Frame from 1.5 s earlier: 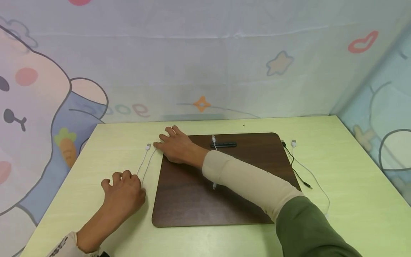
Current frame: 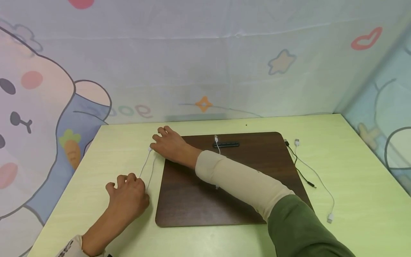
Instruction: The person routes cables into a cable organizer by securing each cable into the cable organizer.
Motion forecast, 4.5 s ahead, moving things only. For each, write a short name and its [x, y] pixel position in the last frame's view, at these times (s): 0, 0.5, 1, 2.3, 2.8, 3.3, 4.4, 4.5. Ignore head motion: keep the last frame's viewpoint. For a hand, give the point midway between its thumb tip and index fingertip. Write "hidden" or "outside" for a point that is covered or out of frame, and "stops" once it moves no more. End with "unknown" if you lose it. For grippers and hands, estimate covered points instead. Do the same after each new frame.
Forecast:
short white USB cable: [153, 171] [154, 171] [159, 171] [169, 168] [172, 168] [176, 168] [185, 165] [186, 165]
left hand: [144, 192] [147, 190] [153, 189] [165, 189] [168, 187] [171, 189] [181, 185] [182, 184]
right hand: [161, 146] [161, 144] [166, 143] [175, 143] [179, 141] [181, 142] [190, 140] [191, 139]

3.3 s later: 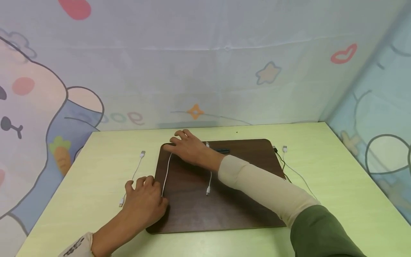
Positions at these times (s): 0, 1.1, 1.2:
short white USB cable: [167, 173] [176, 170] [177, 170]
left hand: [162, 194] [172, 190] [173, 189]
right hand: [173, 147] [182, 145] [183, 145]

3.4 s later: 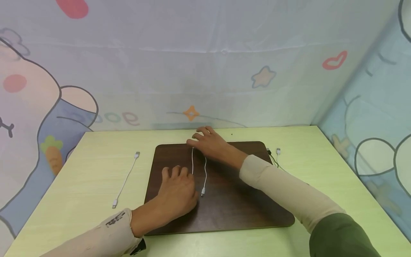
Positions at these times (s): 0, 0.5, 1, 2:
short white USB cable: [193, 166] [197, 165] [201, 165] [209, 165]
left hand: [192, 187] [197, 186] [202, 184] [209, 183]
right hand: [194, 143] [197, 143] [201, 143] [207, 144]

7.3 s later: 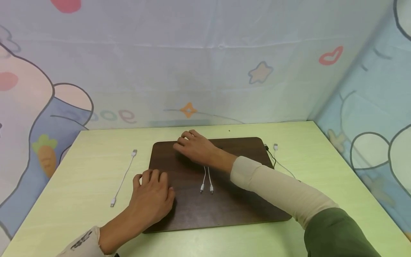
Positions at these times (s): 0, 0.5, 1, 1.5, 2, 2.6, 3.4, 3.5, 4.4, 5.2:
left hand: [169, 185] [159, 187] [155, 191] [149, 193] [142, 199] [130, 199] [118, 198] [116, 199] [109, 205] [113, 199]
right hand: [182, 147] [177, 147] [172, 148] [167, 149] [164, 151] [156, 152] [151, 154] [151, 153] [140, 154] [139, 153]

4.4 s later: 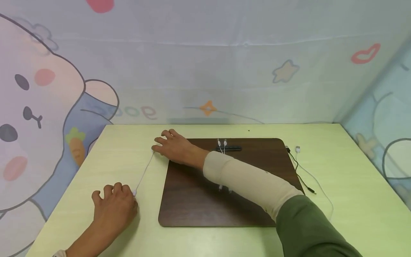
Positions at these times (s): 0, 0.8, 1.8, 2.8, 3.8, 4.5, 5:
short white USB cable: [145, 171] [146, 171] [148, 173] [149, 176] [155, 174] [164, 175] [171, 171]
left hand: [132, 197] [136, 191] [139, 195] [143, 196] [152, 195] [159, 195] [166, 193]
right hand: [160, 149] [159, 149] [163, 149] [165, 150] [171, 148] [177, 148] [182, 146]

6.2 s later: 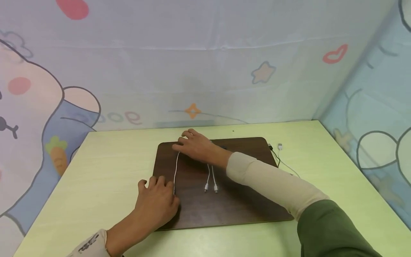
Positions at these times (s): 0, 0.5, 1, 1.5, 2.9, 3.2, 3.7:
short white USB cable: [175, 171] [183, 169] [190, 167] [197, 165] [215, 165] stops
left hand: [171, 194] [181, 193] [187, 190] [195, 187] [216, 182] stops
right hand: [183, 146] [188, 145] [194, 144] [199, 142] [214, 140] stops

